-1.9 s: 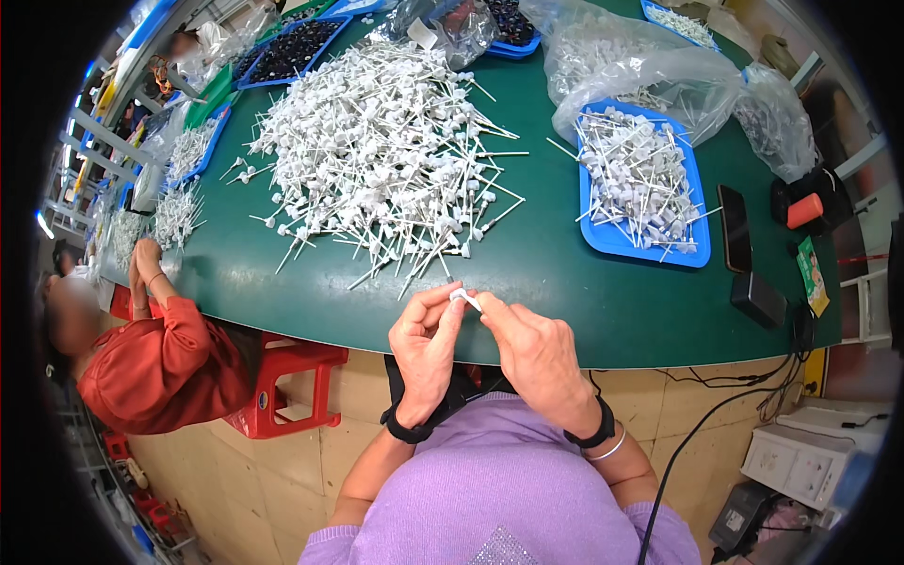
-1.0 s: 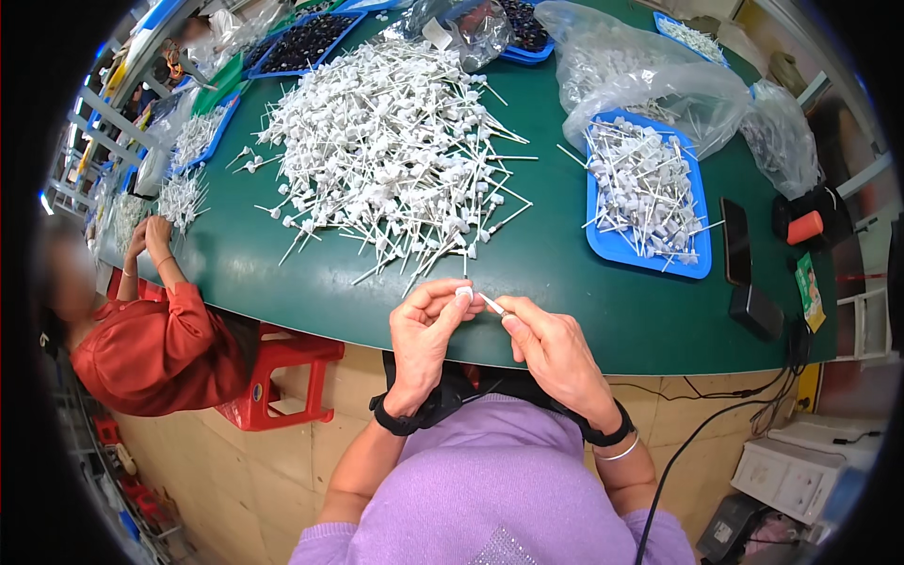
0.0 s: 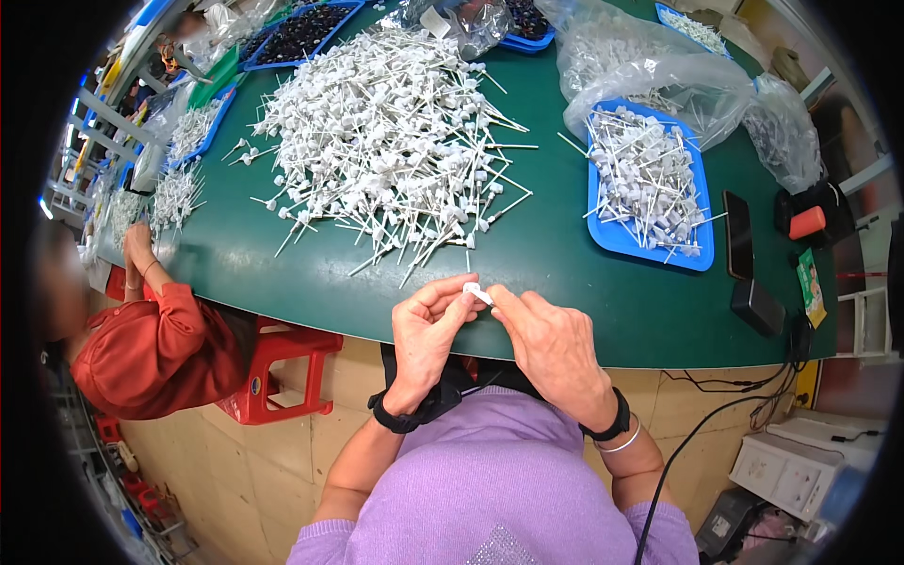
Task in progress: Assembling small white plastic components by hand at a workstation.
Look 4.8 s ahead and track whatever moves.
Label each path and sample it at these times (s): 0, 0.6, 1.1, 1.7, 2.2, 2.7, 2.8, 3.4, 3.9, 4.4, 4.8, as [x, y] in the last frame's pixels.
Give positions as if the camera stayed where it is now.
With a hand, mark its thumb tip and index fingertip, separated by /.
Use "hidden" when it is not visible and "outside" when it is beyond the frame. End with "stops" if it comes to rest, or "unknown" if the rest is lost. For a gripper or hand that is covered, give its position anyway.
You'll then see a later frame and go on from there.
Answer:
white-tipped tweezers: [486, 298] [501, 296] [579, 296] [585, 290] [572, 225] [542, 193] [567, 154] [498, 300] [485, 290] stops
white plastic stemmed component: [470, 285] [476, 287] [538, 266] [542, 203] [542, 203] [533, 189] [555, 144] hidden hidden hidden hidden
white plastic stemmed component: [487, 222] [487, 222] [487, 222] [504, 220] [469, 278] [465, 286] [462, 285] [463, 267] [468, 278] [466, 284] [465, 287]
left hand: [469, 295]/[472, 275] [474, 293]/[479, 277] [552, 266]/[554, 252] [484, 220]/[480, 215] [467, 265]/[448, 214] [447, 282]/[464, 263] [447, 287]/[463, 266] [455, 270]/[463, 246] [468, 286]/[469, 262] [468, 295]/[465, 272] [468, 297]/[465, 276]
right hand: [503, 315]/[498, 294] [516, 313]/[512, 293] [587, 309]/[586, 289] [590, 304]/[592, 284] [574, 245]/[585, 220] [571, 198]/[571, 193] [591, 171]/[596, 163] [508, 313]/[507, 294] [499, 307]/[496, 287] [501, 309]/[491, 292] [500, 310]/[490, 292]

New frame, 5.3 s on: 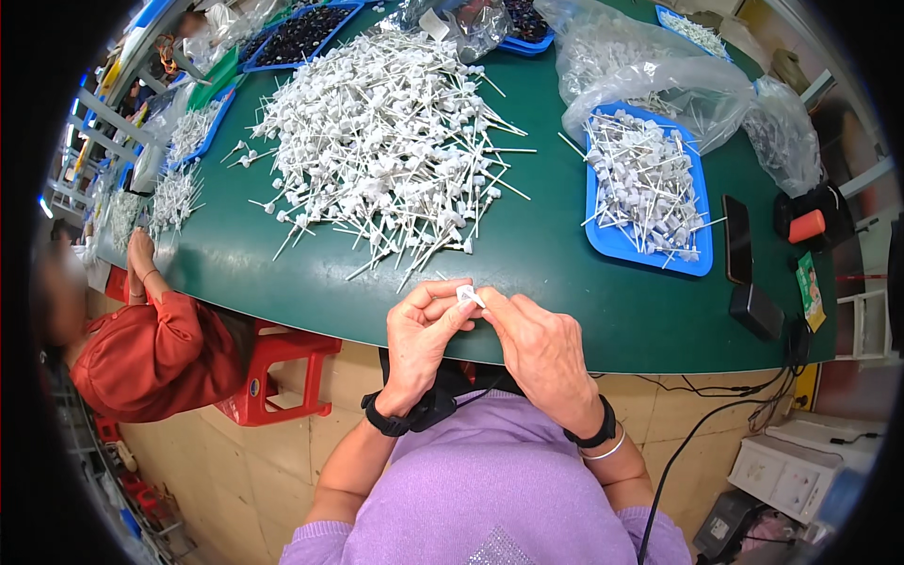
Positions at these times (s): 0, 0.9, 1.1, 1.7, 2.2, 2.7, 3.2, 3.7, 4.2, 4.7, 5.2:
right hand: [499, 317]/[488, 299] [481, 310]/[467, 328] [482, 308]/[477, 311] [488, 313]/[491, 299] [489, 314]/[488, 296] [492, 315]/[488, 292] [492, 318]/[488, 293] [495, 318]/[490, 291] [491, 310]/[476, 310] [494, 307]/[473, 319] [493, 312]/[484, 297]

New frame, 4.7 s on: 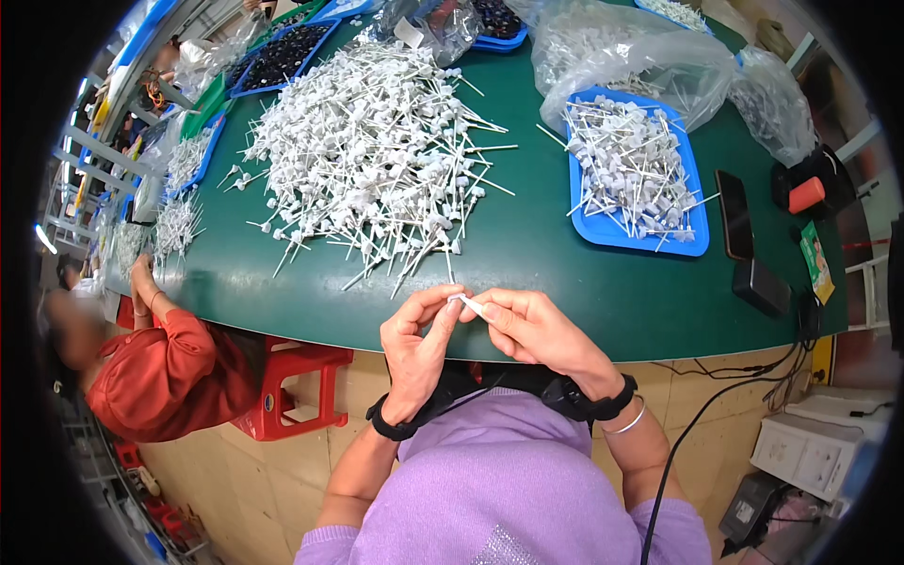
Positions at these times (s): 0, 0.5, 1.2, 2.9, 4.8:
white-tipped tweezers: [476, 308] [474, 300] [480, 299] [508, 308] [460, 308]
left hand: [455, 305]/[456, 285] [452, 296]/[452, 277] [450, 290]/[451, 272] [378, 266]/[374, 259] [448, 320]/[442, 292]
right hand: [484, 306]/[465, 319] [482, 311]/[473, 296] [489, 314]/[489, 303] [519, 317]/[510, 298] [482, 331]/[462, 301]

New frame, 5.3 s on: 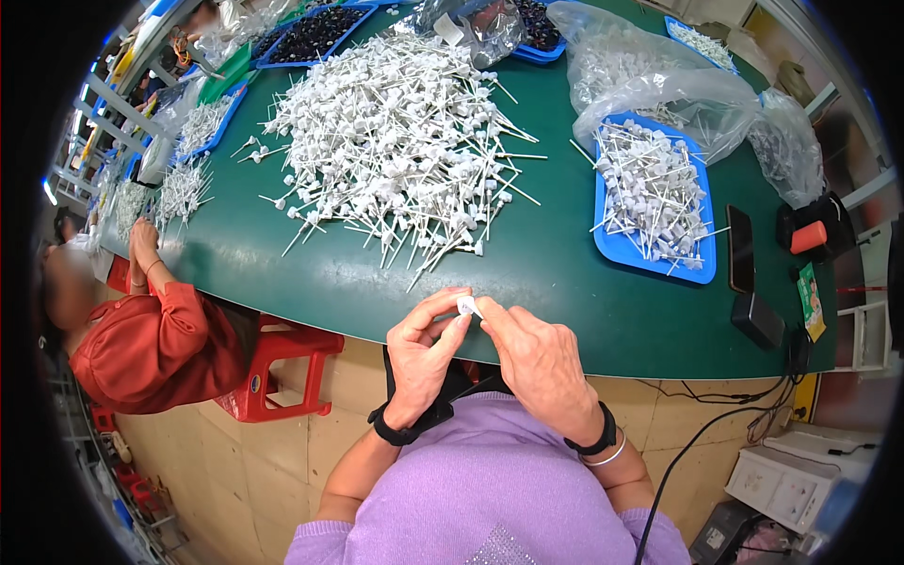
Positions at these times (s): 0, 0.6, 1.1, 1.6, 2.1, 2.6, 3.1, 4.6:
white-tipped tweezers: [479, 312] [480, 316] [479, 321] [477, 315] [476, 312] [476, 313] [479, 318] [564, 315]
white plastic stemmed component: [466, 304] [463, 308] [460, 311] [457, 301] [459, 303] [462, 304] [459, 303] [524, 293]
left hand: [463, 321]/[463, 292] [459, 323]/[461, 295] [458, 324]/[459, 299] [456, 312]/[455, 291] [461, 316]/[452, 294] [461, 317]/[454, 297] [458, 315]/[458, 294] [526, 289]/[531, 278]
right hand: [492, 329]/[483, 302] [488, 325]/[484, 310] [484, 325]/[481, 317] [482, 323]/[482, 319] [484, 325]/[487, 315] [487, 329]/[487, 311] [485, 326]/[480, 309] [571, 323]/[556, 316]

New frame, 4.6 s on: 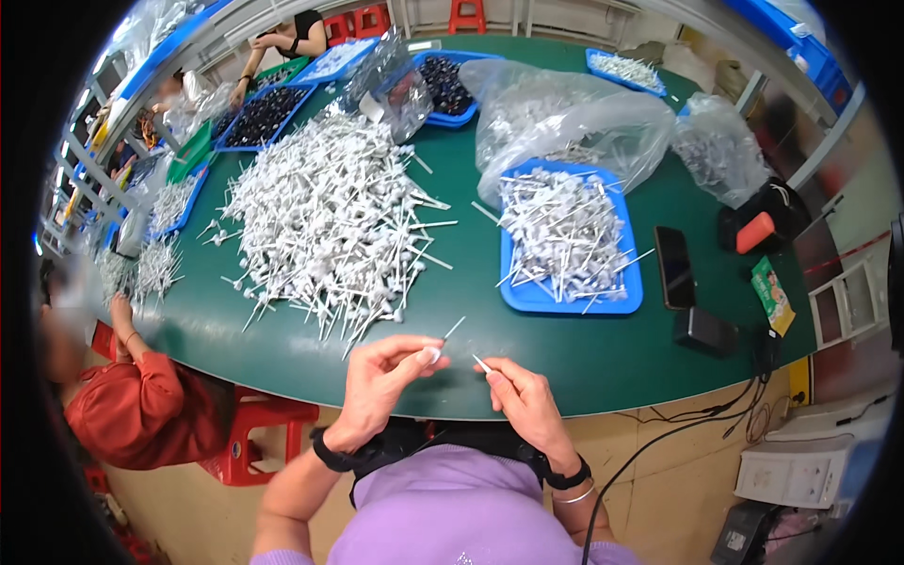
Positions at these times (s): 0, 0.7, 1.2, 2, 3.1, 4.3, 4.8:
white-tipped tweezers: [484, 366] [474, 359] [463, 365] [435, 351] [415, 370] stops
white plastic stemmed component: hidden hidden hidden [424, 361] [407, 365] stops
left hand: [432, 347]/[441, 336] [372, 319]/[377, 313] [400, 321]/[397, 314] [411, 371]/[415, 364] [405, 380]/[408, 360] stops
right hand: [491, 372]/[479, 367] [479, 365]/[470, 360] [464, 374]/[461, 363] [421, 365]/[415, 351] [423, 383]/[418, 364] stops

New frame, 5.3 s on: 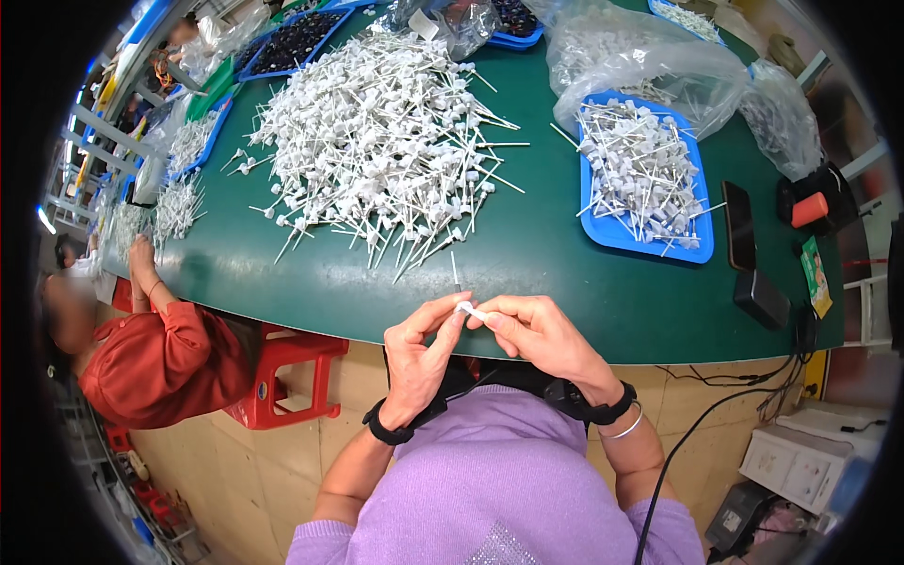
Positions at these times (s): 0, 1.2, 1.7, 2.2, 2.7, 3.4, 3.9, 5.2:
left hand: [461, 315]/[463, 292] [463, 300]/[455, 279] [463, 300]/[454, 279] [459, 300]/[457, 281] [460, 305]/[461, 287] [457, 294]/[459, 277] [457, 300]/[456, 284] [475, 183]/[471, 182]
right hand: [485, 316]/[474, 324] [484, 315]/[487, 295] [486, 316]/[485, 292] [485, 311]/[478, 295] [488, 311]/[483, 301] [493, 316]/[494, 307] [484, 317]/[484, 304] unknown

